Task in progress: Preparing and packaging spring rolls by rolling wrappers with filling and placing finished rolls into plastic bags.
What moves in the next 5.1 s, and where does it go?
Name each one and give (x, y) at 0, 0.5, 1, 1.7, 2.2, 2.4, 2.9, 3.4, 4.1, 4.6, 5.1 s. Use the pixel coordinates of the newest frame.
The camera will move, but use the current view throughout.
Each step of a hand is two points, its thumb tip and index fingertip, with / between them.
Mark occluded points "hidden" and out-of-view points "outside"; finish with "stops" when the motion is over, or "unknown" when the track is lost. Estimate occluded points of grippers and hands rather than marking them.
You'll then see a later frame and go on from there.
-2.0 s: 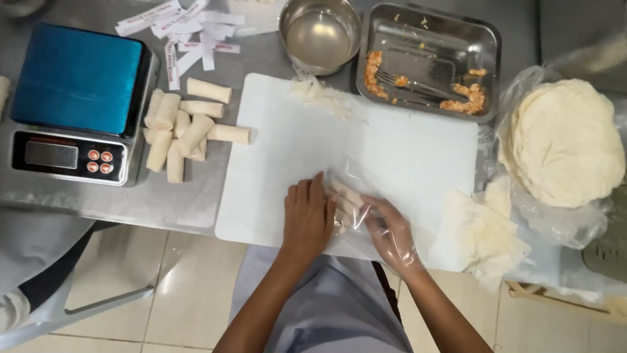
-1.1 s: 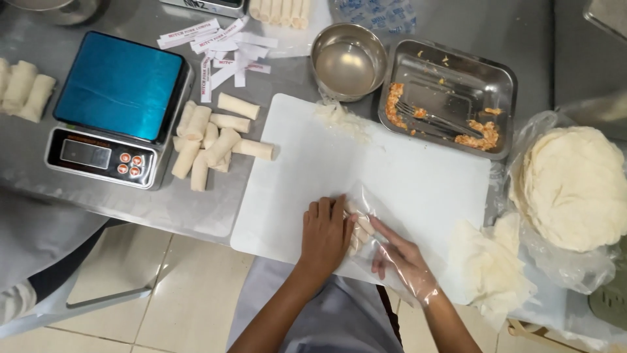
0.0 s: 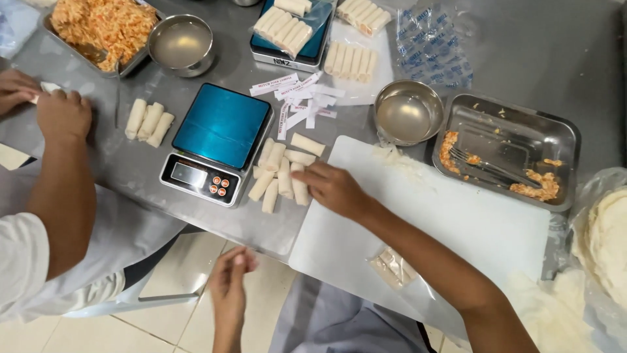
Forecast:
spring roll: (300, 186) (285, 227) (273, 231) (316, 228) (373, 260) (384, 269) (397, 291) (391, 259) (414, 134) (440, 142) (563, 307)
spring roll: (308, 144) (308, 144) (304, 148) (327, 213) (392, 254) (403, 263) (398, 273) (392, 248) (420, 126) (447, 134) (569, 305)
left hand: (240, 258)/(245, 249) (289, 232)/(290, 229) (275, 237)/(270, 225) (321, 240)/(316, 220) (376, 274)/(368, 249) (389, 284)/(381, 257) (398, 306)/(358, 245) (387, 289)/(367, 236) (310, 268)/(309, 251) (331, 283)/(331, 268) outside/(495, 321)
right hand: (310, 180)/(292, 174) (302, 164)/(291, 153) (307, 154)/(307, 147) (333, 232)/(324, 203) (397, 271)/(396, 240) (406, 282)/(410, 254) (399, 299)/(411, 261) (398, 267)/(398, 237) (415, 137)/(422, 119) (444, 144)/(450, 133) (577, 324)/(612, 302)

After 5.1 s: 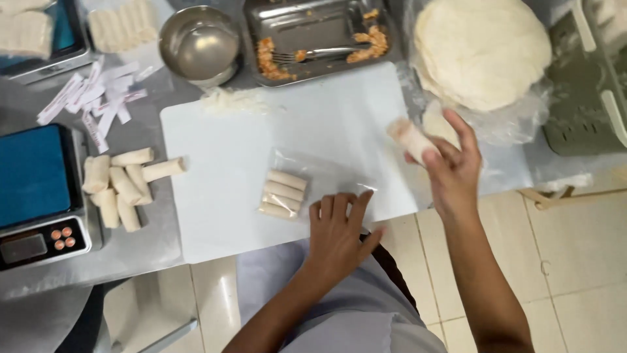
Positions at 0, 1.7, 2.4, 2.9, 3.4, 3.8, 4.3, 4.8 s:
clear plastic bag of spring rolls: (292, 191) (288, 180) (285, 182) (290, 185) (293, 177) (255, 212) outside outside
left hand: (379, 228)/(369, 191) (265, 139)/(266, 136) (256, 150)/(280, 132) (266, 163)/(271, 138) (355, 238)/(345, 204) (287, 251)/(289, 245) outside (149, 334)/(148, 324)
right hand: (426, 150)/(449, 112) (330, 181)/(336, 145) (325, 194)/(326, 148) (324, 200)/(318, 155) (370, 188)/(386, 149) (301, 222)/(298, 220) outside (99, 216)/(53, 211)

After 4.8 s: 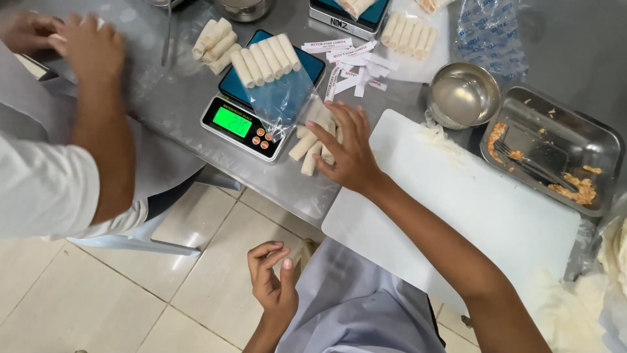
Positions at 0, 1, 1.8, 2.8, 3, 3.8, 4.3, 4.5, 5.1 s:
clear plastic bag of spring rolls: (267, 69) (318, 133) (338, 274) (278, 51) (288, 40) stops
spring roll: hidden hidden (355, 145) (387, 121) (355, 108) (353, 113) (300, 76) (302, 76) (295, 80)
spring roll: hidden hidden hidden hidden hidden (341, 122) (315, 100) (305, 92) (275, 66)
spring roll: hidden hidden hidden hidden hidden hidden (345, 139) (345, 139) (330, 139)
left hand: (286, 261)/(289, 252) (290, 252)/(292, 244) (326, 278)/(310, 297) (272, 126)/(278, 92) (330, 112)/(320, 87) (334, 99)/(336, 93) (294, 80)/(274, 41) (290, 80)/(276, 38) (314, 102)/(317, 102)
right hand: (316, 148)/(309, 124) (321, 80)/(315, 80) (352, 162)/(354, 136) (379, 123)/(375, 116) (343, 118)/(350, 98) (357, 119)/(361, 91) (371, 149)/(379, 120) (349, 144)/(352, 124) (337, 134)/(342, 124)

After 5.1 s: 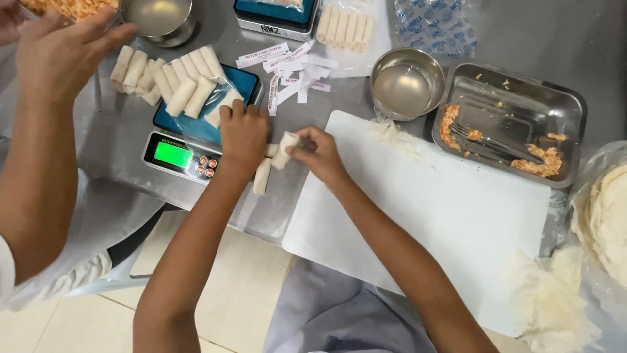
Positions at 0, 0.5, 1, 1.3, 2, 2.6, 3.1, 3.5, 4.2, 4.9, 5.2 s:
spring roll: hidden (282, 100) (284, 185) (285, 189) (279, 182) (216, 97) stops
spring roll: (280, 157) (313, 150) (318, 163) (321, 156) (323, 155) (324, 151) (249, 195) (188, 212) (297, 180) stops
spring roll: (288, 145) (335, 142) (342, 157) (336, 161) (335, 165) (342, 162) (328, 182) (348, 184) (324, 179) hidden hidden
left hand: (259, 120)/(261, 120) (281, 109)/(280, 94) (283, 164)/(296, 177) (299, 176)/(300, 181) (281, 177)/(275, 158) (286, 150)/(275, 137) (227, 189)/(244, 173) (177, 207)/(179, 192) (329, 193)/(320, 172) (230, 129)/(220, 120) (258, 169)/(248, 153)
right hand: (287, 150)/(292, 138) (341, 136)/(339, 130) (333, 147)/(331, 133) (328, 163)/(329, 143) (325, 165)/(329, 151) (324, 163)/(328, 149) (326, 178)/(318, 168) (369, 160)/(344, 151) (356, 166)/(347, 148) (347, 169)/(333, 158) (317, 189)/(305, 169)

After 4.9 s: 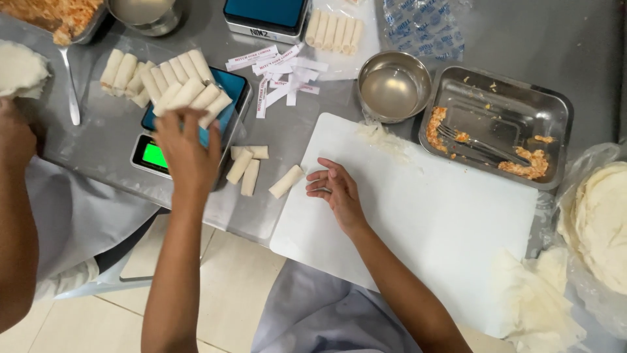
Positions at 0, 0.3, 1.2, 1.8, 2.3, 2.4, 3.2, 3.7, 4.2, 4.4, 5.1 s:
spring roll: (286, 181) (283, 184) (285, 172) (270, 180) (265, 183) stops
spring roll: (239, 166) (242, 160) (220, 188) (235, 192) (253, 167) (247, 169) (265, 162) (275, 156) (165, 78) (168, 74) hidden
spring roll: (251, 152) (251, 152) (251, 152) (251, 152) (251, 152) (251, 149) (283, 147) (285, 168) stops
left hand: (217, 131)/(207, 122) (247, 171)/(236, 155) (205, 173)/(226, 169) (238, 187)/(228, 179) (259, 174)/(246, 160) (253, 176)/(241, 164) (275, 168)/(258, 151) (278, 154)/(271, 145) (180, 78)/(160, 68) (175, 72)/(162, 66) (163, 75)/(135, 53)
right hand: (334, 171)/(321, 160) (304, 191)/(292, 171) (285, 177)/(287, 163) (249, 173)/(261, 164) (265, 155)/(260, 154) (266, 153)/(261, 143) (286, 154)/(285, 143) (289, 164)/(290, 150) (293, 166)/(289, 154) stops

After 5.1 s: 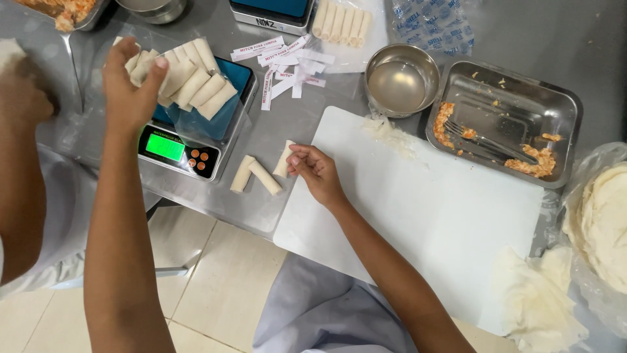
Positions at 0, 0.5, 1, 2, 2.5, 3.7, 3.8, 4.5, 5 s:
clear plastic bag of spring rolls: (190, 61) (190, 61) (190, 61) (187, 74) (300, 184) (349, 179) stops
spring roll: (218, 100) (228, 99) (276, 125) (471, 241) (493, 251) (500, 243) (505, 241) (477, 226) (432, 223)
spring roll: (192, 88) (208, 87) (253, 132) (465, 239) stops
spring roll: (176, 78) (209, 104) (244, 131) (468, 240) stops
spring roll: (208, 91) (219, 91) (264, 128) (452, 237) (452, 237) (461, 237) (469, 226) (398, 205) (403, 220)
left hand: (164, 63)/(136, 40) (230, 115)/(198, 69) (292, 138)/(247, 120) (232, 124)/(228, 113) (281, 98)/(276, 94) (469, 225)/(475, 217) (481, 216)/(488, 202) (404, 167)/(418, 163) (399, 183)/(427, 184)
right hand: (294, 159)/(289, 148) (294, 159)/(290, 148) (311, 180)/(332, 134) (476, 249)/(477, 235) (499, 261)/(484, 248) (496, 246)/(505, 232) (507, 246)/(514, 230) (473, 227)/(477, 221) (416, 231)/(430, 212)

